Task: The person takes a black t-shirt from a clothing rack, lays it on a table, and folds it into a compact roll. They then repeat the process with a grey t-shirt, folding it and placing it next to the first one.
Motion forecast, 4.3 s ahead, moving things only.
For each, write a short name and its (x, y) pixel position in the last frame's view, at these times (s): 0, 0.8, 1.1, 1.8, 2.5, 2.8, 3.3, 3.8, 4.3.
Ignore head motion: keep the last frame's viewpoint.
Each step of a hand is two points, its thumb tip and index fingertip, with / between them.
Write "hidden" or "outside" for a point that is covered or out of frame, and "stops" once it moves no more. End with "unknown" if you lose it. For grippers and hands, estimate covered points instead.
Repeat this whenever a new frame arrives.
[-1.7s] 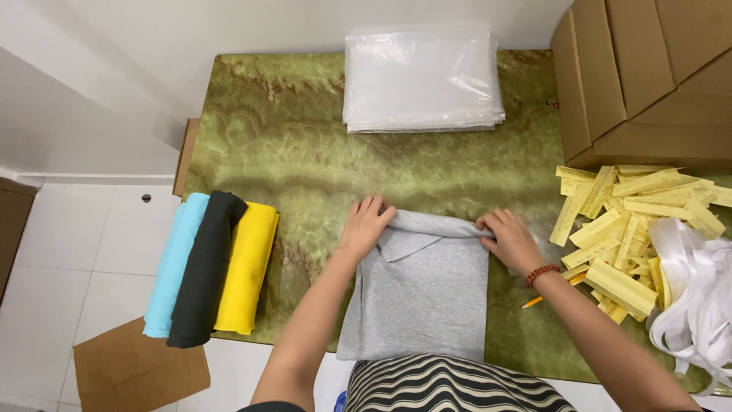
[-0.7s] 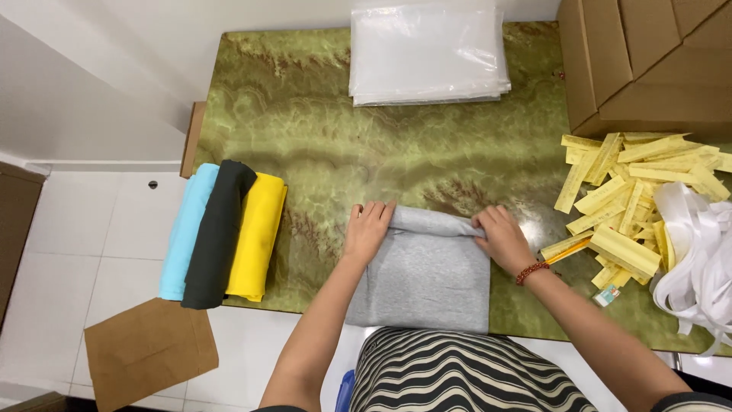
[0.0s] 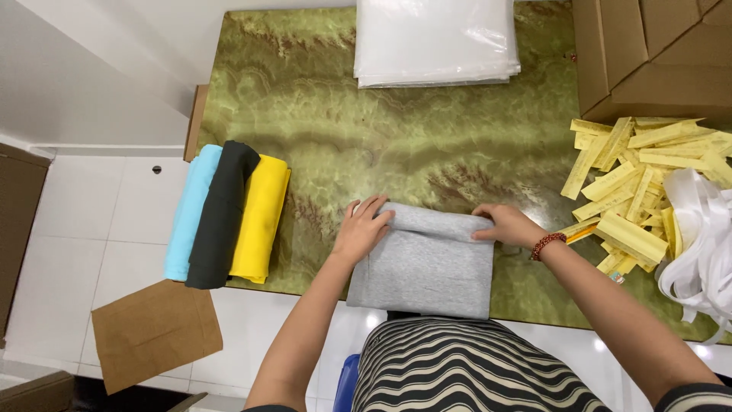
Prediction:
grey t-shirt: (426, 257) (435, 249) (434, 250) (437, 264) (445, 243) (452, 245) (449, 249) (447, 249) (442, 234)
left hand: (386, 228)/(391, 216) (389, 205)/(391, 203) (388, 214)/(390, 207) (417, 242)/(420, 216) (396, 219)/(386, 195) (407, 225)/(390, 203) (398, 229)/(394, 210) (394, 234)/(393, 208) (390, 219)/(377, 216)
right hand: (473, 239)/(474, 218) (473, 213)/(483, 205) (439, 209)/(442, 187) (439, 240)/(446, 212) (471, 204)/(461, 186) (481, 208)/(457, 188) (450, 216)/(456, 193) (454, 227)/(454, 203) (457, 213)/(463, 194)

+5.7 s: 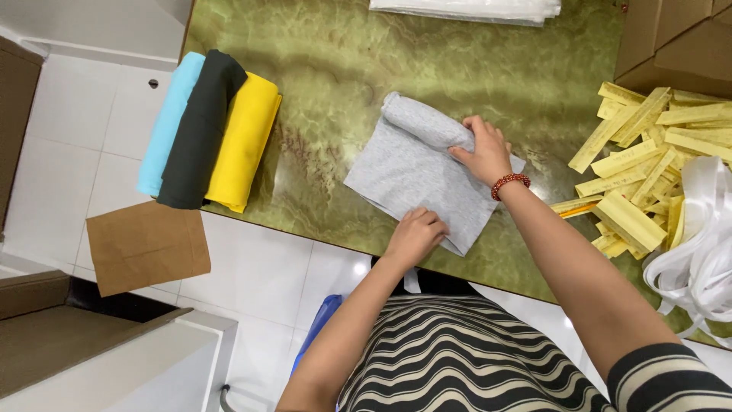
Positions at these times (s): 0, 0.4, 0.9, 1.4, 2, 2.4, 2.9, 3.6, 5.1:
grey t-shirt: (432, 168) (430, 167) (426, 179) (416, 194) (398, 198) (410, 213) (396, 184) (396, 196) (263, 155)
left hand: (442, 237)/(443, 233) (460, 254)/(461, 235) (415, 214)/(422, 199) (380, 168)/(401, 149) (375, 191)/(377, 162) (393, 217)/(402, 184) (382, 197)/(386, 155) (362, 206)/(359, 170) (332, 182)/(335, 173)
right hand: (451, 151)/(462, 127) (450, 154)/(459, 132) (450, 171)/(436, 141) (421, 203)/(421, 178) (426, 206)/(427, 179) (412, 218)/(422, 194) (419, 196)/(431, 172) (442, 222)/(457, 190) (388, 182)/(395, 152)

